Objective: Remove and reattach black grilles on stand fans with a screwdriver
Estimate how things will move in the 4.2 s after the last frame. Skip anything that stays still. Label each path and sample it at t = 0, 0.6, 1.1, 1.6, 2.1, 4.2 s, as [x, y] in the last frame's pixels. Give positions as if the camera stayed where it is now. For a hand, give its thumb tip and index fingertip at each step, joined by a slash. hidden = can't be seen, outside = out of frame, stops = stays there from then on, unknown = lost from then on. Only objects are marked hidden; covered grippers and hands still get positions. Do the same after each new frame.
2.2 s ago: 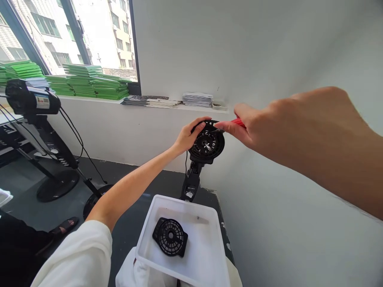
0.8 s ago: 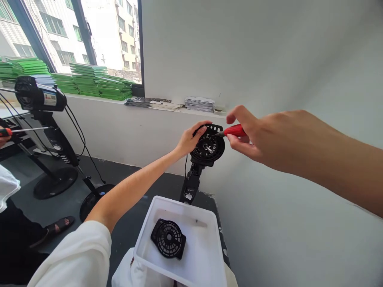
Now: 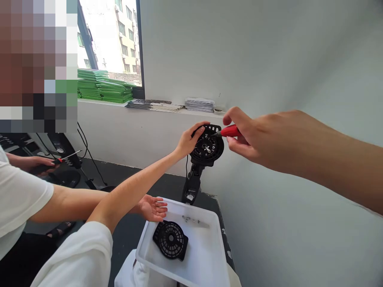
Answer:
red-handled screwdriver: [227, 132] [230, 127] [230, 129] [231, 132] [227, 139] [268, 200]
left hand: [204, 127]/[210, 125] [205, 126]/[210, 124] [204, 127]/[210, 125] [202, 127]/[209, 124] [202, 127]/[208, 125] [159, 183]/[159, 177]
right hand: [229, 134]/[236, 128] [225, 130]/[244, 130] [226, 132]/[244, 130] [221, 128]/[246, 132] [222, 139]/[240, 138] [266, 198]/[272, 198]

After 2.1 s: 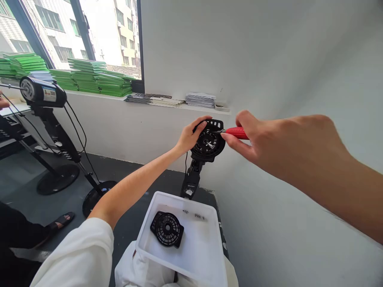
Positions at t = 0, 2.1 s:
red-handled screwdriver: [233, 132] [272, 196]
left hand: [206, 121]/[212, 119] [160, 178]/[160, 171]
right hand: [229, 132]/[248, 132] [271, 194]/[276, 194]

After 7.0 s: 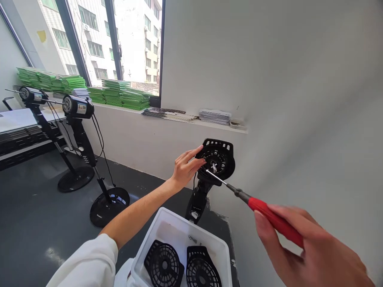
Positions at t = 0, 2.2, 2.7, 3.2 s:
red-handled screwdriver: [254, 204] [207, 157] [212, 154] [214, 157]
left hand: [205, 162]/[204, 165] [202, 158]/[206, 154] [201, 158]/[205, 153] [201, 160]/[204, 156]
right hand: [257, 215]/[258, 209] [210, 164]/[214, 156] [212, 162]/[223, 156] [210, 158]/[224, 156]

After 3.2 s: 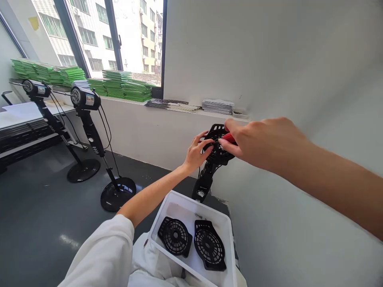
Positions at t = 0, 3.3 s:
right hand: [223, 139]/[236, 137] [219, 147]/[224, 139]

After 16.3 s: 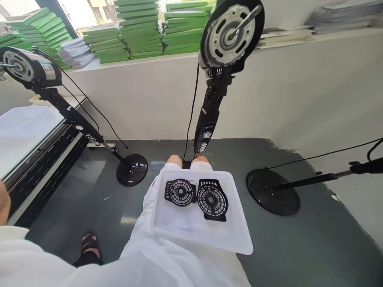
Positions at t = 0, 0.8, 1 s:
white plastic tray: [199, 209] [194, 195] [191, 201]

